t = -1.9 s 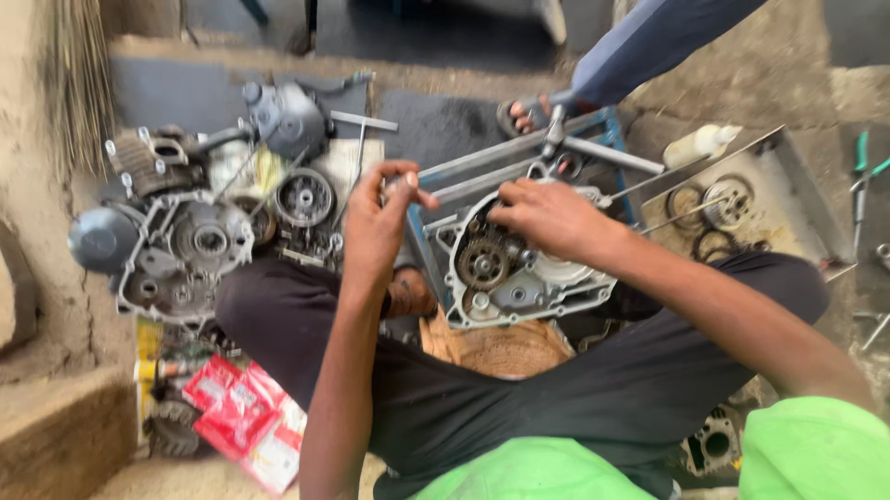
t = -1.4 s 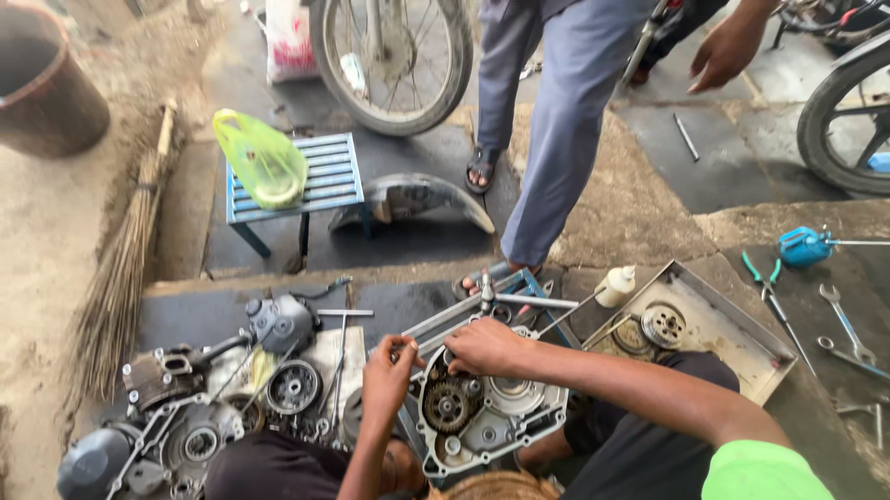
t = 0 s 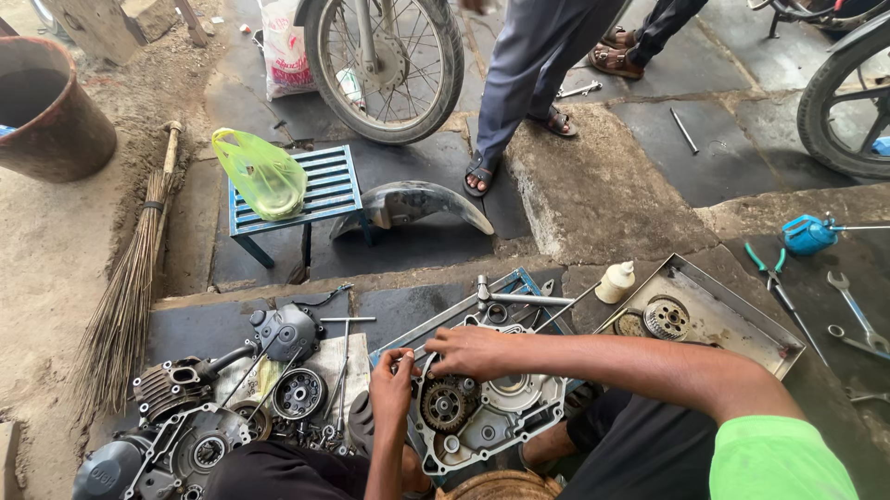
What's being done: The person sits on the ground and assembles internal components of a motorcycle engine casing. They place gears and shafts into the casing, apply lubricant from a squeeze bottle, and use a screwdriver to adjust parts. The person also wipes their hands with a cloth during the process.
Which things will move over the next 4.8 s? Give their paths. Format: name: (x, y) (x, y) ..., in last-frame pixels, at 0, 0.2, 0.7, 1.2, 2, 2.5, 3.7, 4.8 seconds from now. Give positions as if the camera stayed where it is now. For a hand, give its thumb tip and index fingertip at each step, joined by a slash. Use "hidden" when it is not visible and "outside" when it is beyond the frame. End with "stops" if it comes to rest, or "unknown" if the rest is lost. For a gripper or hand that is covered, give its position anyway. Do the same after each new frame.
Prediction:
small steel pin: (395, 365) (397, 361) (374, 360) (351, 359) (334, 354) (335, 353) (331, 353) (323, 364)
left hand: (410, 354)/(413, 354) (410, 348)/(414, 351) (403, 344)/(404, 348) (362, 345)/(366, 344) (347, 339)/(351, 338) (348, 339)/(352, 338) (344, 339)/(347, 339) (335, 348)/(340, 346)
right hand: (458, 370)/(435, 370) (465, 364)/(447, 349) (439, 372)/(442, 340) (406, 370)/(416, 339) (386, 361)/(392, 336) (393, 357)/(390, 334) (399, 341)/(363, 342) (384, 364)/(387, 343)

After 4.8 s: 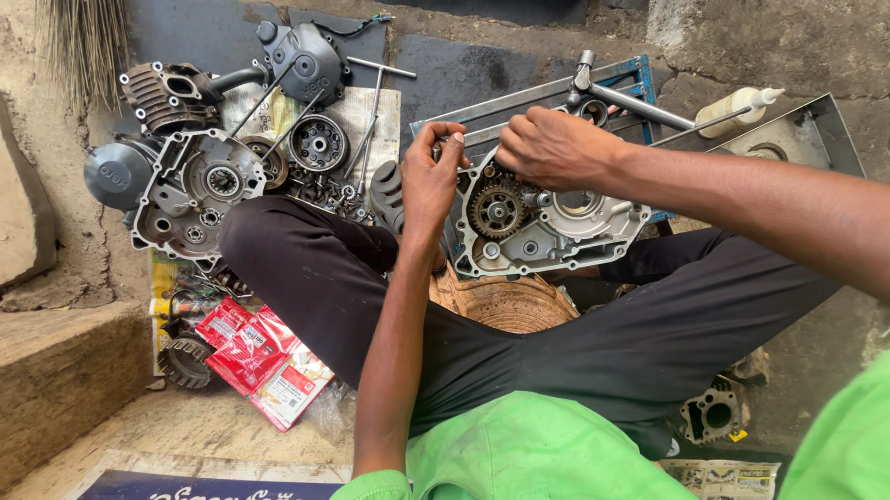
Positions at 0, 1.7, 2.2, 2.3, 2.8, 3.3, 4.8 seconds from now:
white plastic squeeze bottle: (731, 112) (749, 55) (830, 18) (853, 8) outside outside outside
grooved steel gear shift drum: hidden (575, 69) (642, 38) (675, 11) outside (678, 7) (682, 9)
left hand: (458, 133)/(463, 131) (577, 90)/(567, 67) (657, 52)/(631, 30) (690, 23)/(661, 5) outside (657, 13)/outside (657, 21)/outside
right hand: (516, 172)/(528, 143) (760, 30)/(763, 18) unknown

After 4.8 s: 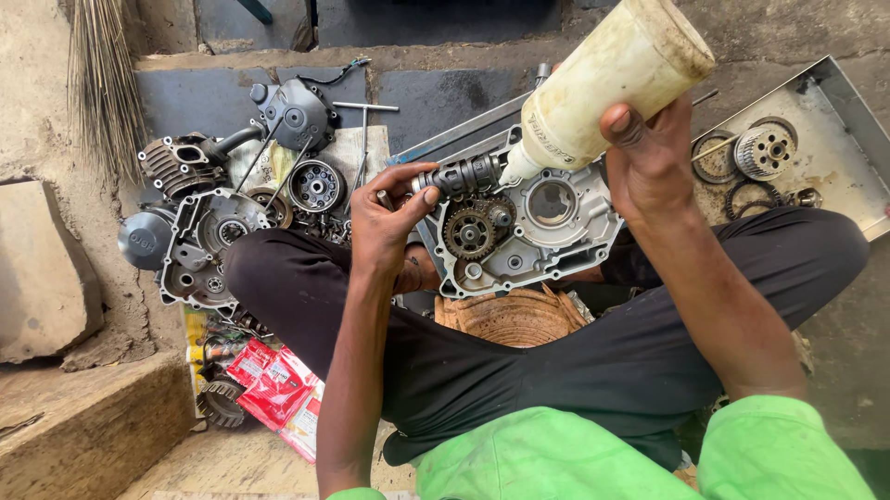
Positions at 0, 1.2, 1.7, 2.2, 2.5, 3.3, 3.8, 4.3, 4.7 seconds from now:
white plastic squeeze bottle: (612, 83) (687, 97) (710, 117) stops
grooved steel gear shift drum: (466, 175) (421, 187) (454, 197) (448, 215) (449, 212) (451, 204) (428, 216) (433, 214) (437, 213)
left hand: (439, 193)/(434, 169) (397, 196)/(389, 166) (469, 205)/(457, 169) (456, 233)/(451, 200) (449, 226)/(456, 201) (313, 204)/(299, 176) (319, 211)/(299, 183) (326, 211)/(311, 186) (345, 212)/(332, 190)
right hand: (619, 116)/(613, 46) (689, 84)/(701, 66) unknown

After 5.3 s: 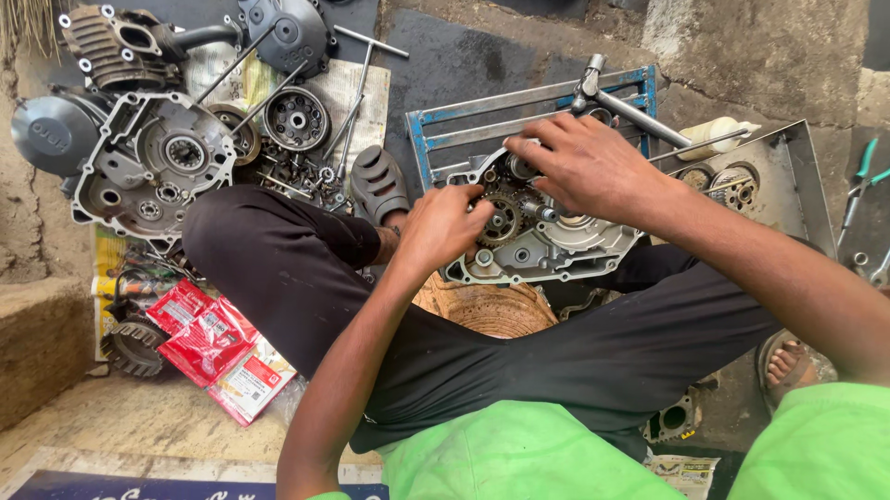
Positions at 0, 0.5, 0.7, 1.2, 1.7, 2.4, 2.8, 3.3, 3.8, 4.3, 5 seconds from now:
left hand: (485, 200)/(483, 200) (496, 201)/(499, 203) (491, 209)/(505, 197) (489, 209)/(498, 182) (488, 197)/(496, 176) (484, 195)/(492, 179) (491, 195)/(493, 182) (494, 191)/(485, 191) (493, 191)/(482, 196) (493, 194)/(486, 195) (506, 211)/(479, 171)
right hand: (543, 187)/(515, 143) (529, 187)/(517, 148) (524, 185)/(512, 150) (532, 179)/(513, 143) (550, 160)/(537, 117) (522, 248)/(510, 236) (519, 236)/(503, 235) (527, 229)/(503, 233) (521, 243)/(509, 231) (533, 239)/(524, 228) (535, 224)/(548, 172)

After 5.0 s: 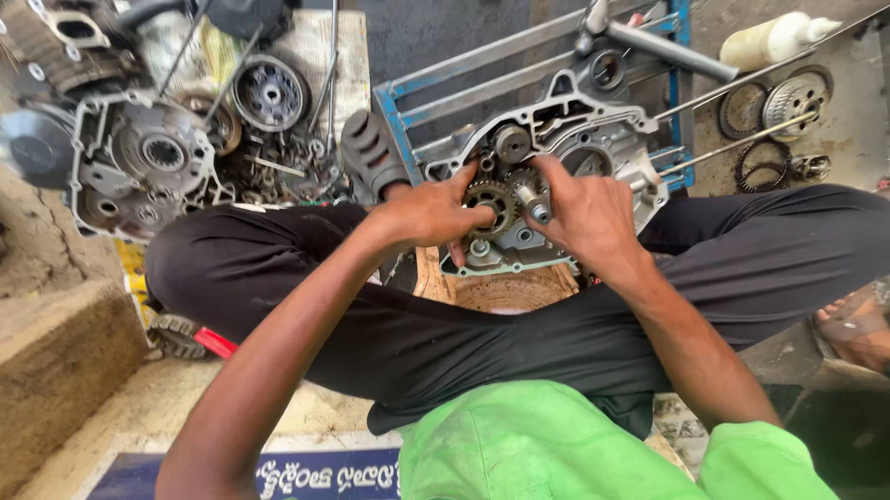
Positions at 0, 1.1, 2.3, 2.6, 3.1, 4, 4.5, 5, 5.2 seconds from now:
left hand: (489, 212)/(463, 157) (502, 214)/(470, 163) (471, 204)/(469, 184) (472, 201)/(469, 183) (476, 203)/(473, 161) (475, 201)/(464, 185) (468, 200)/(458, 200) (465, 203)/(459, 190) (466, 201)/(458, 187)
right hand: (526, 214)/(536, 157) (515, 209)/(534, 173) (508, 249)/(496, 223) (509, 245)/(496, 219) (513, 246)/(498, 223) (512, 244)/(499, 223) (510, 248)/(497, 223) (509, 261)/(497, 221) (513, 259)/(500, 219)

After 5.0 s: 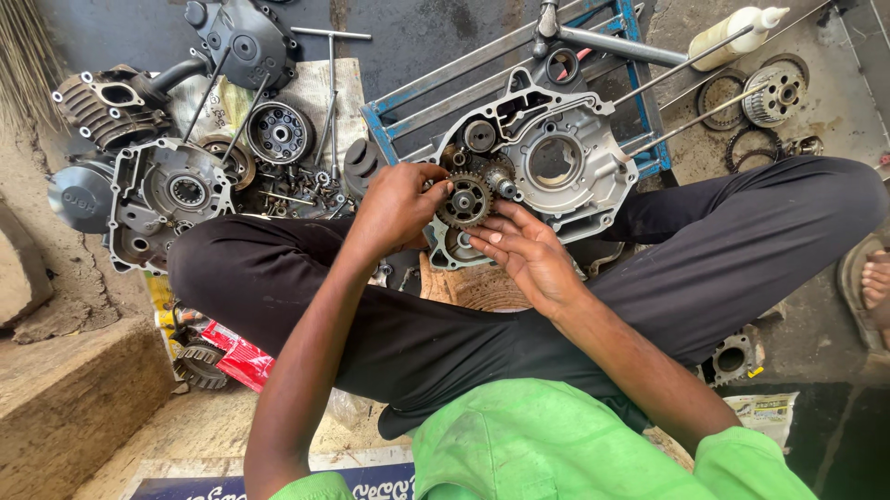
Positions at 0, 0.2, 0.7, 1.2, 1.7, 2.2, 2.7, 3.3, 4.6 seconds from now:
left hand: (447, 185)/(443, 177) (449, 184)/(442, 175) (451, 182)/(445, 187) (452, 189)/(441, 199) (455, 189)/(441, 189) (459, 188)/(457, 167) (421, 185)/(413, 166) (411, 114)/(403, 91) (401, 78)/(396, 119)
right hand: (495, 238)/(483, 204) (499, 234)/(485, 201) (499, 239)/(484, 205) (497, 248)/(483, 209) (494, 238)/(483, 212) (492, 222)/(482, 213) (465, 250)/(458, 233) (538, 219)/(523, 201) outside

